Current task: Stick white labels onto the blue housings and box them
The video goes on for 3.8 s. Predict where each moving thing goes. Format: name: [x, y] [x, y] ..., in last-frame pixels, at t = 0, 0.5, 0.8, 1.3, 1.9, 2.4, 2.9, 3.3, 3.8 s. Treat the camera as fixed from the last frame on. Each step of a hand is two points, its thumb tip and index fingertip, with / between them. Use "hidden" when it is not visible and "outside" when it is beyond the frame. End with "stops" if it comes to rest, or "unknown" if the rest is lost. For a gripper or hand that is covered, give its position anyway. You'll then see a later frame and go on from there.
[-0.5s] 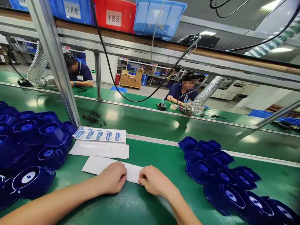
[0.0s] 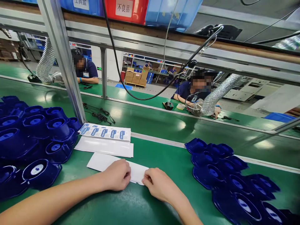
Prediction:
white backing sheet of printed labels: [120, 168] [119, 166] [119, 167] [123, 166] [130, 168] [131, 169] [129, 168] [128, 168] [127, 166]
left hand: [128, 177]/[126, 180] [127, 177]/[124, 178] [118, 174]/[120, 178] [113, 170]/[114, 172] [117, 171]/[117, 173] [107, 169]/[108, 172] [105, 168]/[106, 171] [106, 165]/[110, 166] [109, 168]/[110, 169]
right hand: [147, 179]/[148, 187] [141, 176]/[140, 181] [141, 174]/[140, 179] [142, 173]/[143, 181] [151, 175]/[156, 182] [148, 176]/[154, 184] [148, 178]/[153, 184] [148, 180]/[153, 185] [148, 170]/[150, 179]

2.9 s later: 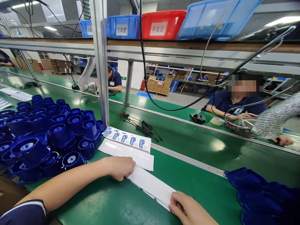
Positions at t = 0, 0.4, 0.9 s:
right hand: [171, 203]/[177, 213] [171, 205]/[176, 213] [171, 193]/[172, 204]

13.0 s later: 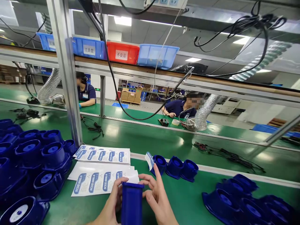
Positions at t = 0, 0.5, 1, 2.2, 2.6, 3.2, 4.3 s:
blue plastic housing: [132, 203] [131, 203] [134, 216] [130, 201] stops
white and blue sticker label: [150, 161] [141, 165] [144, 162] [150, 203] [145, 210] stops
left hand: outside/[126, 180] outside/[126, 178] outside/[136, 198] [134, 222]/[130, 180] [135, 222]/[132, 179] outside/[134, 182] outside/[134, 182]
right hand: [150, 189]/[154, 165] [145, 193]/[149, 166] [134, 202]/[149, 169] [158, 196]/[159, 202] [151, 203]/[153, 209] [150, 201]/[151, 209] [149, 201]/[152, 209]

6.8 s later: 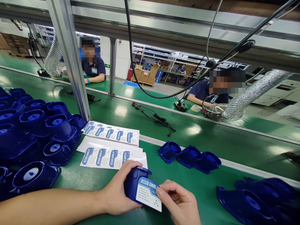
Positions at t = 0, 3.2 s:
white and blue sticker label: [150, 194] [147, 185]
left hand: [143, 206]/[142, 167] [145, 196]/[135, 162]
right hand: [156, 187]/[158, 194] [141, 217]/[147, 164]

